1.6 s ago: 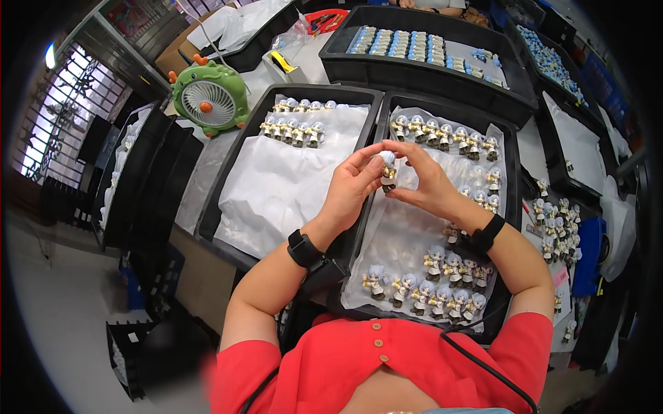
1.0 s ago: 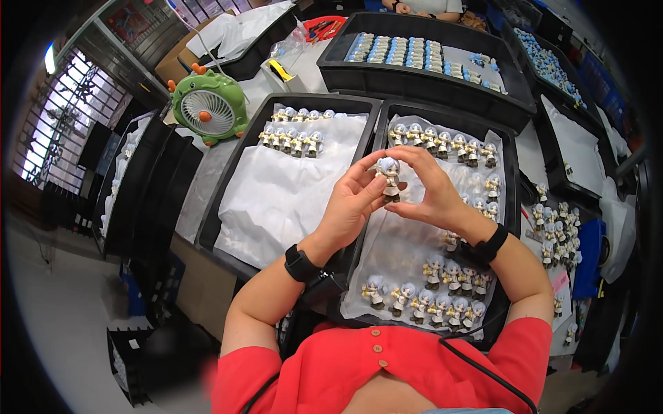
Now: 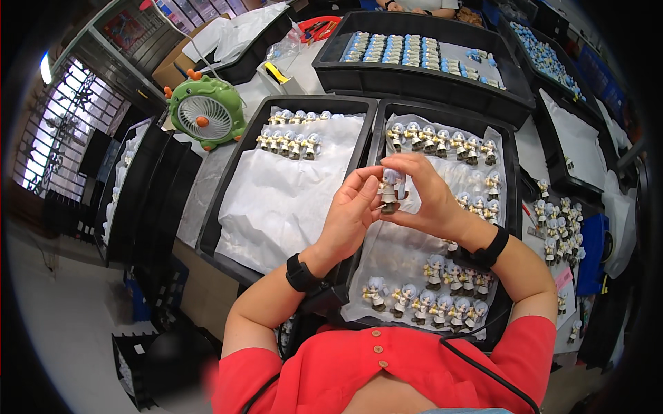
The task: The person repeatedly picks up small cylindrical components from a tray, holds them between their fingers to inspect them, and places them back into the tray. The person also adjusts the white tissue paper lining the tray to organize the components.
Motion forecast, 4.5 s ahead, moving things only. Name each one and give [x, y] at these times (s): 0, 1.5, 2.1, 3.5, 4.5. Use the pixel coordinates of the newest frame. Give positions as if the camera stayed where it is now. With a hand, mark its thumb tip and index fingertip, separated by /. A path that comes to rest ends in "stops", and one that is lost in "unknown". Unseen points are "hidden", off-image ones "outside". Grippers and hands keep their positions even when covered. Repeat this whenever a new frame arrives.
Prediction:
small white-haired figurine: [391, 190] [382, 195] [371, 181] [374, 182] [328, 145]
left hand: [376, 180]/[382, 167] [365, 173]/[397, 173] [351, 167]/[374, 164] [381, 188]/[364, 173] [326, 146]/[320, 138]
right hand: [387, 213]/[386, 162] [388, 230]/[378, 171] [389, 209]/[392, 174] [388, 212]/[378, 161] [417, 157]/[409, 133]

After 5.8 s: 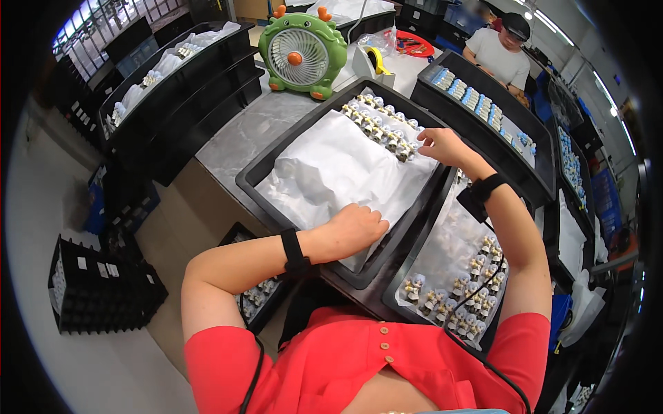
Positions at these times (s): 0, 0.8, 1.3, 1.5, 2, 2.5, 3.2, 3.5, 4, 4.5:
white tissue paper sheet: [337, 181] [336, 178] [337, 174] [336, 173] [339, 174] [344, 176] [340, 183] [340, 181] [336, 184] [348, 188]
left hand: [369, 231]/[371, 228] [360, 231]/[362, 230] [355, 234]/[358, 233] [353, 234]/[357, 233] [356, 237]/[361, 234] [357, 244]/[362, 242] [277, 176]/[276, 166] [269, 170]/[272, 166] [267, 149]/[272, 145] [308, 203]/[307, 191]
right hand: [421, 151]/[421, 138] [406, 155]/[413, 130] [405, 159]/[410, 134] [402, 162]/[409, 137] [436, 155]/[437, 150] [431, 163]/[429, 160] [367, 244]/[367, 227] [352, 254]/[350, 249] [372, 248]/[377, 240] [347, 252]/[351, 243]

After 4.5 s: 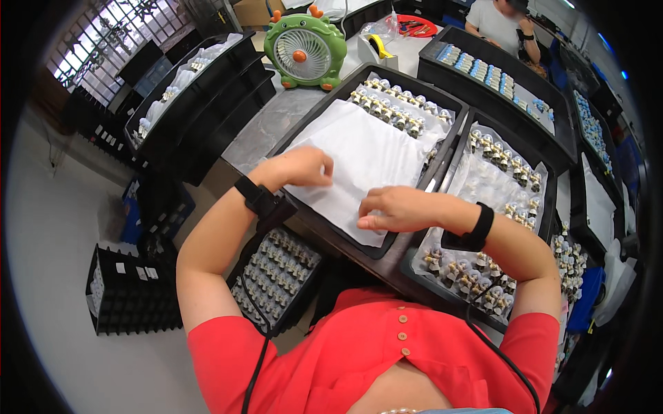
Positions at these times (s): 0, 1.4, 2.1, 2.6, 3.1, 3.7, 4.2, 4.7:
small white-haired figurine: hidden [513, 212] [494, 183] [479, 186] [490, 168] [486, 165] [491, 170] [487, 171]
left hand: [324, 185]/[323, 175] [461, 210]/[473, 179] [464, 176]/[464, 165] [464, 181]/[469, 176] [476, 175]/[478, 161] [480, 187]/[476, 159] [477, 169]/[479, 158] [470, 164]/[471, 160]
right hand: [360, 225]/[367, 218] [514, 225]/[516, 200] [485, 182]/[485, 165] [468, 189]/[465, 172] [472, 199]/[487, 150] [468, 197]/[483, 156] stops

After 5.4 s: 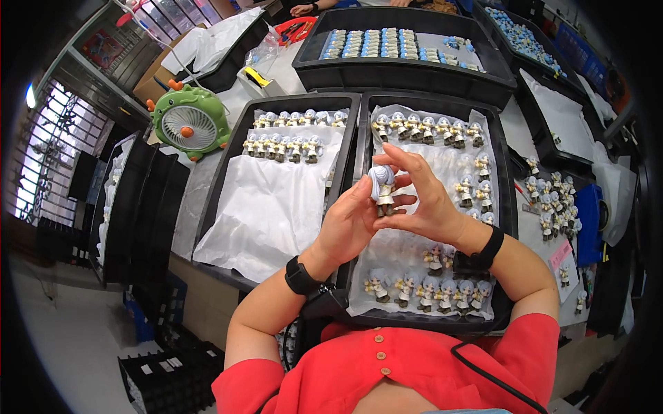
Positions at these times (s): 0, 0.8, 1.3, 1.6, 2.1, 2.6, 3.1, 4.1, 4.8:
small white-haired figurine: [383, 190] [383, 188] [371, 176] [332, 121] [331, 140] [333, 143] [330, 149] stops
small white-haired figurine: [465, 189] [465, 189] hidden hidden hidden hidden [461, 190] [373, 180] [371, 181]
left hand: [362, 172]/[396, 168] [380, 183]/[379, 167] [374, 173]/[358, 164] [353, 161]/[345, 146] [383, 186]/[342, 158] [379, 192]/[351, 155] [394, 197]/[380, 160] [393, 190]/[373, 151] [361, 175]/[369, 159]
right hand: [382, 222]/[385, 146] [384, 214]/[380, 155] [384, 192]/[362, 164] [339, 137]/[330, 111] [338, 155]/[332, 132] [335, 144]/[330, 121] [468, 195]/[461, 166] [393, 195]/[379, 142] [383, 211]/[381, 149]

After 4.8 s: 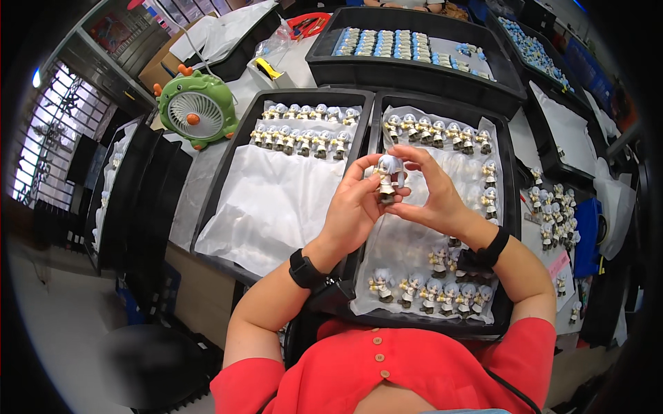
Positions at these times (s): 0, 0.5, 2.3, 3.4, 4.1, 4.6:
small white-haired figurine: [388, 179] [394, 181] [375, 174] hidden [249, 183] [238, 181]
white tissue paper sheet: [271, 207] [271, 207] [271, 207] [271, 207] [271, 207] [288, 215]
left hand: [375, 173]/[383, 157] [376, 169]/[399, 162] [371, 159]/[381, 151] [241, 173]/[241, 171] [254, 179]/[248, 163] [286, 200]/[274, 178]
right hand: [393, 210]/[397, 148] [394, 210]/[410, 141] [397, 205]/[396, 153] [398, 198]/[392, 180] [399, 194]/[394, 182] [401, 189]/[395, 180]

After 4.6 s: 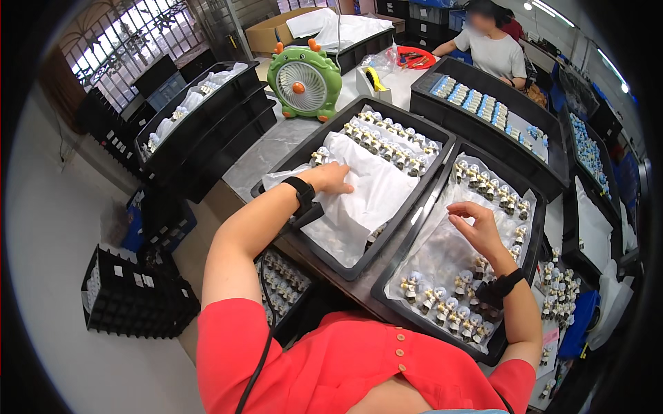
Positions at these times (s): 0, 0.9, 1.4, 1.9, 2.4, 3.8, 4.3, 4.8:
small white-haired figurine: [320, 156] [320, 156] [320, 156] [320, 156] [320, 156] [340, 153] [342, 148] [349, 137]
white tissue paper sheet: [352, 202] [354, 200] [358, 197] [312, 194] [265, 193] [305, 198] [277, 189] [278, 186]
left hand: [350, 192]/[345, 170] [350, 181]/[341, 167] [334, 167]/[333, 158] [296, 181]/[294, 168] [291, 191]/[289, 190] [339, 207]/[344, 188] [323, 202]/[315, 182] [322, 196]/[313, 181]
right hand: [453, 217]/[451, 209] [453, 219]/[451, 211] [451, 221]/[450, 213] [451, 216]/[448, 209] [452, 251]/[446, 237] [331, 160]/[339, 145] [336, 153]/[343, 142] [347, 133]/[351, 134]

